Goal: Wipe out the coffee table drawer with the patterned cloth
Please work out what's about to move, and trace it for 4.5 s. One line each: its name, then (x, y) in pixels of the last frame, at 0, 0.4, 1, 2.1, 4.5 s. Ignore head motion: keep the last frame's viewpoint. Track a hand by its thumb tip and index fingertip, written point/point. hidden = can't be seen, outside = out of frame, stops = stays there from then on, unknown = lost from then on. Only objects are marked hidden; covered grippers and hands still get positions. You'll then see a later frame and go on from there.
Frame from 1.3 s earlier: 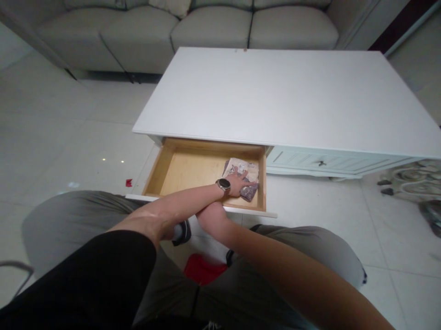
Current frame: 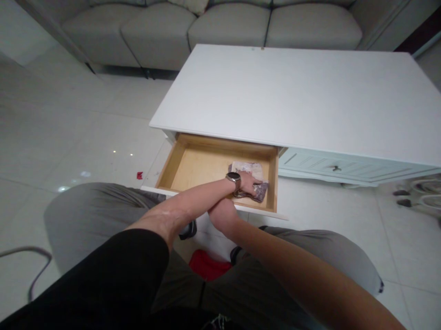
patterned brown and beige cloth: (249, 181) (248, 182) (194, 171) (175, 161) (174, 173)
left hand: (256, 197)/(262, 182) (248, 198)/(261, 185) (191, 188)/(199, 169) (168, 177)/(177, 160) (166, 185)/(173, 186)

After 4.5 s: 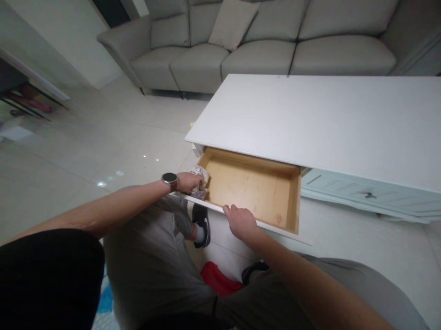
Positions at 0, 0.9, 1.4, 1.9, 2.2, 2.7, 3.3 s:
patterned brown and beige cloth: (199, 182) (265, 205) (256, 197) (227, 179) (224, 182) (230, 180) (249, 158)
left hand: (192, 192)/(197, 193) (259, 215)/(265, 215) (251, 205)/(256, 203) (228, 185)/(236, 182) (223, 176)/(237, 173) (222, 183)/(236, 163) (228, 162)/(230, 159)
right hand: (234, 217)/(227, 210) (219, 248)/(222, 249) (230, 234)/(231, 235) (245, 190)/(260, 163) (236, 184)/(239, 172) (234, 167)/(242, 161) (259, 136)/(264, 137)

